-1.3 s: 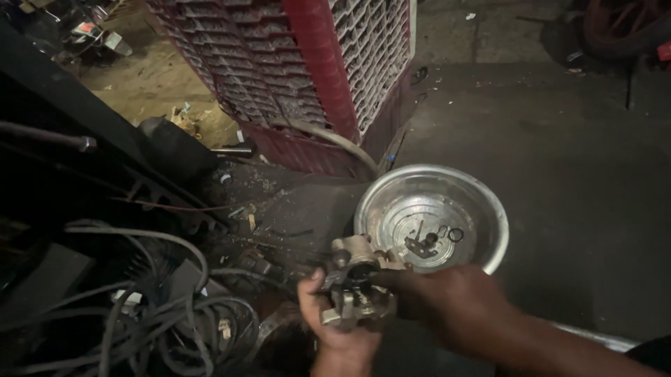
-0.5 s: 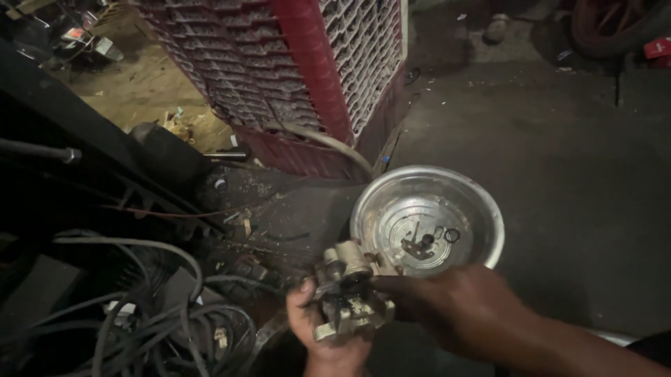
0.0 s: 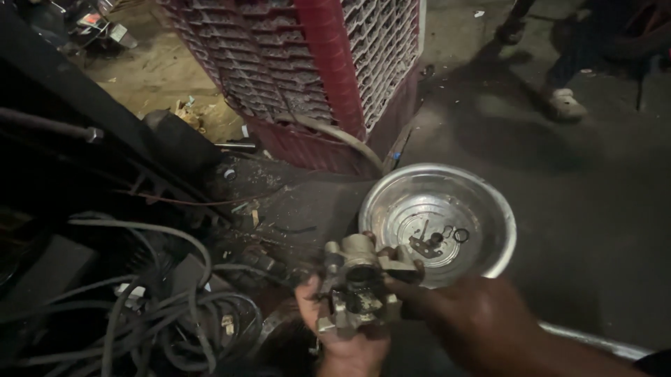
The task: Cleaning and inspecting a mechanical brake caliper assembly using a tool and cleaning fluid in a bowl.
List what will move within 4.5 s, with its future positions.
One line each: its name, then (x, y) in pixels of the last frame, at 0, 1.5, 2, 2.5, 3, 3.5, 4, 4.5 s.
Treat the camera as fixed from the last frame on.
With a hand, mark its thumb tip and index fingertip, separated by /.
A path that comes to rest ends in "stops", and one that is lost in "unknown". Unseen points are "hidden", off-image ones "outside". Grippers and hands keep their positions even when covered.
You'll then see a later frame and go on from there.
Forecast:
left hand: (310, 279)/(342, 250) (308, 272)/(345, 243) (320, 270)/(354, 241) (312, 270)/(337, 242) (320, 274)/(347, 241) (303, 271)/(331, 238) (305, 274)/(330, 246) (299, 275)/(345, 242)
right hand: (430, 317)/(393, 282) (421, 314)/(386, 274) (422, 313)/(378, 269) (421, 313)/(382, 283) (414, 318)/(373, 272) (414, 305)/(376, 272) (413, 311)/(378, 274) (409, 312)/(383, 284)

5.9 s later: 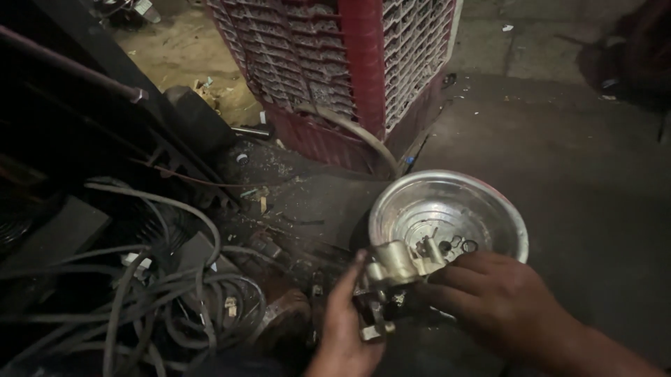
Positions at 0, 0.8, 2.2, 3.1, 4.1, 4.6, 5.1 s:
metal brake caliper: (394, 278) (301, 244) (275, 181) (265, 208) (273, 210) (279, 214) (278, 215)
black air blow gun with thin nozzle: (428, 301) (353, 281) (319, 226) (284, 259) (305, 244) (330, 226) (319, 239)
left hand: (357, 259)/(384, 259) (244, 231)/(291, 216) (228, 184)/(262, 165) (222, 214)/(237, 193) (236, 219)/(252, 195) (240, 219)/(258, 197) (237, 226)/(257, 201)
right hand: (449, 310)/(427, 290) (376, 287)/(372, 263) (301, 222)/(277, 189) (269, 266)/(246, 241) (288, 255)/(269, 232) (320, 236)/(314, 225) (329, 232)/(290, 210)

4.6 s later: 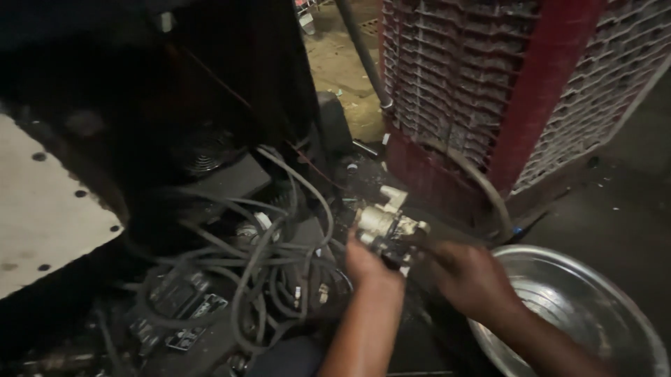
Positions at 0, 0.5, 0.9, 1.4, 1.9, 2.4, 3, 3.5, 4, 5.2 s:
metal brake caliper: (390, 229) (387, 229) (389, 231) (389, 234) (389, 232) (385, 235) (397, 233) (419, 234) (414, 237) (422, 251)
black air blow gun with thin nozzle: (439, 259) (425, 266) (425, 268) (424, 278) (425, 286) (429, 283) (450, 253) (471, 251) (471, 251) (483, 253)
left hand: (355, 220)/(375, 207) (349, 226)/(371, 210) (350, 228)/(372, 211) (351, 223)/(376, 209) (355, 217)/(381, 209) (351, 224)/(379, 216) (358, 216)/(385, 214) (380, 217)/(408, 217) (377, 210)/(414, 220) (388, 225)/(428, 227)
right hand: (427, 264)/(422, 251) (436, 264)/(406, 229) (434, 262)/(409, 234) (429, 269)/(411, 259) (422, 282)/(410, 270) (414, 284)/(415, 283) (449, 262)/(429, 235) (467, 246)/(454, 231) (462, 250)/(452, 244) (486, 245)/(463, 244)

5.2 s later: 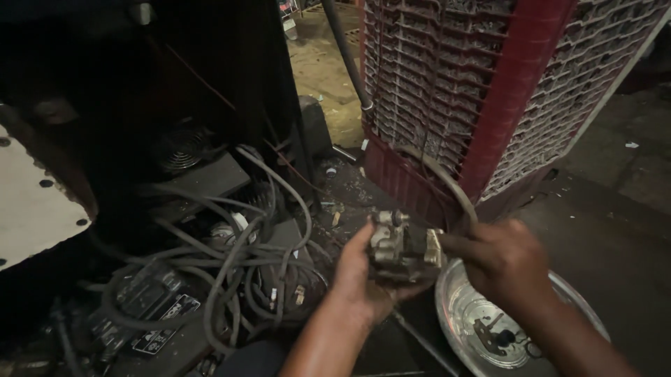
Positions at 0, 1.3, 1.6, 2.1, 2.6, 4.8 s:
metal brake caliper: (403, 249) (410, 254) (420, 267) (414, 282) (407, 281) hidden
black air blow gun with thin nozzle: (460, 252) (465, 257) (470, 266) (466, 288) (458, 285) hidden
left hand: (371, 223)/(409, 227) (378, 221)/(412, 227) (398, 218)/(432, 246) (399, 234)/(420, 259) (389, 237)/(414, 258) unknown
right hand: (463, 244)/(442, 244) (461, 262)/(452, 246) (468, 278)/(456, 254) (456, 295)/(445, 275) (443, 292)/(434, 279) unknown

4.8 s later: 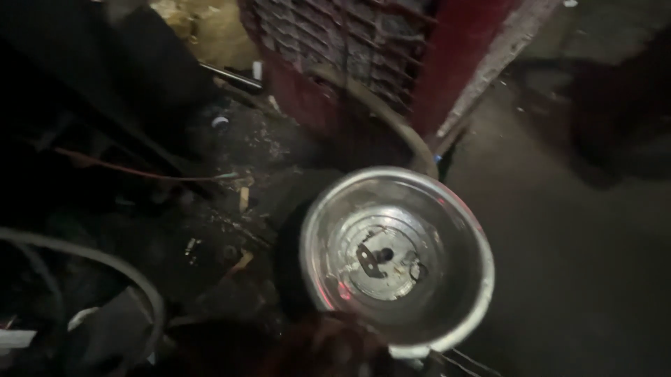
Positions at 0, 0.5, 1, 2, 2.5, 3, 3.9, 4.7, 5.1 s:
black air blow gun with thin nozzle: hidden hidden (648, 290) outside outside (342, 373) outside outside outside

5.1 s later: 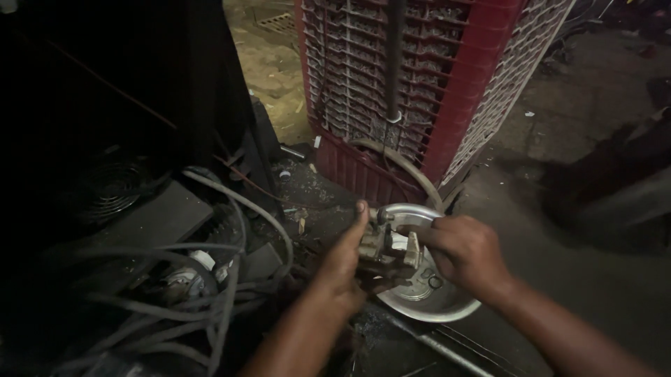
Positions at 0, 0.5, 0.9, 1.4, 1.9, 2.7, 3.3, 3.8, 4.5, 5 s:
black air blow gun with thin nozzle: (435, 245) (444, 249) (441, 251) (434, 248) (437, 243) (431, 241) (424, 253) (437, 236) (429, 247) (427, 243)
left hand: (359, 204)/(396, 231) (363, 205)/(395, 235) (364, 207)/(394, 232) (366, 209)/(389, 224) (365, 215)/(389, 231) (366, 232)/(365, 227) (358, 216)/(364, 220) (360, 211)/(370, 209) (374, 216)/(372, 213) (368, 212)/(376, 217)
right hand: (430, 242)/(413, 231) (441, 246)/(429, 243) (431, 255)/(419, 238) (420, 252)/(407, 240) (416, 240)/(409, 225) (410, 245)/(398, 236) (407, 242)/(394, 238) (418, 235)/(403, 222) (410, 240)/(398, 243) (408, 241)/(400, 242)

